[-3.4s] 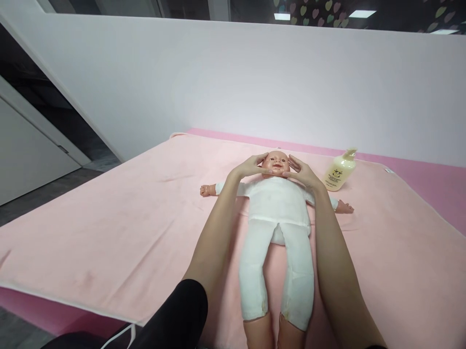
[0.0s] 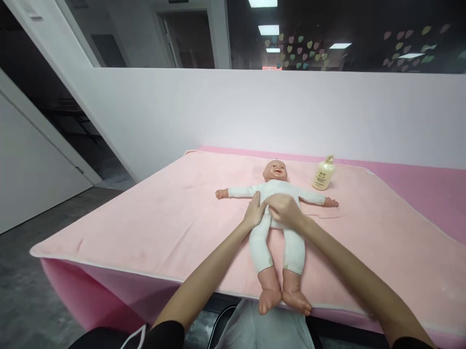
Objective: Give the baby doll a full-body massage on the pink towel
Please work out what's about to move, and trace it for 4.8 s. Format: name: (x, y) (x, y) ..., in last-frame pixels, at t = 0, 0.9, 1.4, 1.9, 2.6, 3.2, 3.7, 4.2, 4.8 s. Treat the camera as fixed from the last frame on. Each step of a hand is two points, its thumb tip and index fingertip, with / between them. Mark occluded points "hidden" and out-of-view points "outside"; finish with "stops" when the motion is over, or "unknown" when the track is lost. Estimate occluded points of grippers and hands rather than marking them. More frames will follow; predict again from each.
right hand: (267, 207)/(259, 207) (296, 198)/(300, 185) (277, 201)/(274, 195) (291, 197)/(293, 191) (272, 206)/(270, 196) (292, 198)/(295, 193) (271, 212)/(263, 205) (292, 199)/(297, 194) (292, 199)/(296, 194)

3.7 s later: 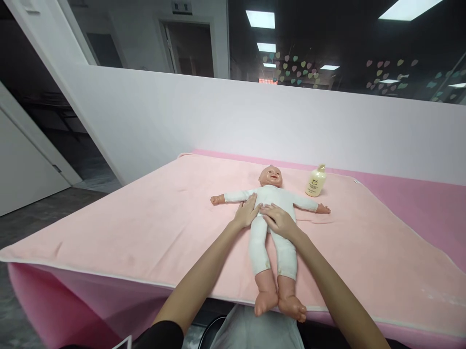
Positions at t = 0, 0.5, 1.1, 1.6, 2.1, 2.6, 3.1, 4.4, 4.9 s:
left hand: (261, 203)/(256, 195) (261, 206)/(257, 196) (261, 205)/(258, 196) (256, 200)/(256, 195) (239, 194)/(241, 194) (224, 189)/(209, 185) (293, 188)/(295, 180) (237, 193)/(238, 196) (241, 187)/(239, 188)
right hand: (266, 215)/(258, 208) (286, 203)/(291, 199) (286, 203)/(290, 199) (297, 205)/(296, 201) (312, 199)/(303, 198) (304, 194)/(307, 187) (279, 183)/(283, 174) (309, 201)/(307, 198) (303, 199)/(310, 193)

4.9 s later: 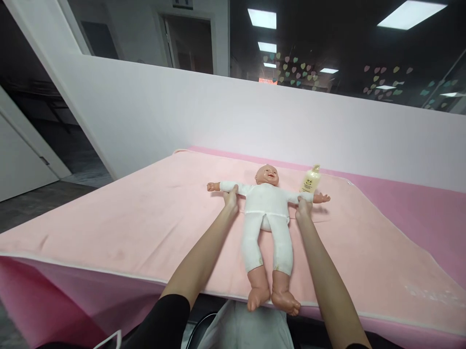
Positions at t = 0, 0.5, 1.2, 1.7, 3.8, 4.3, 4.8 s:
left hand: (236, 187)/(234, 187) (233, 187)/(229, 187) (237, 188)/(233, 184) (249, 196)/(257, 187) (241, 190)/(242, 187) unknown

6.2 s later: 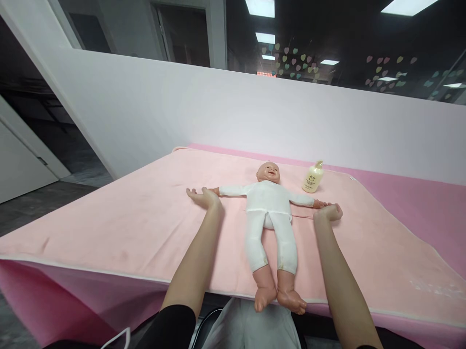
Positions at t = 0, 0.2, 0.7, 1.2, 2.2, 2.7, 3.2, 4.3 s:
baby doll in white onesie: (269, 208) (269, 209) (268, 207) (269, 207) (269, 217) stops
right hand: (327, 202)/(330, 199) (302, 199)/(305, 198) (299, 196)/(301, 195) (301, 187)/(299, 193) (292, 200)/(291, 196) (287, 195)/(287, 199) (294, 201)/(294, 200) (292, 200)/(292, 198)

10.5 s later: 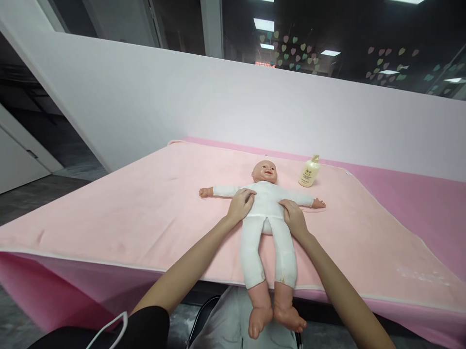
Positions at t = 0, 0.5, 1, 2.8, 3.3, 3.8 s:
left hand: (252, 195)/(257, 195) (227, 279)/(221, 254) (258, 311)/(254, 324) (245, 282)/(251, 284) (247, 223)/(252, 207) (250, 257)/(258, 244)
right hand: (286, 210)/(278, 205) (297, 202)/(296, 199) (299, 189)/(300, 193) (291, 193)/(295, 190) (283, 199)/(278, 190) unknown

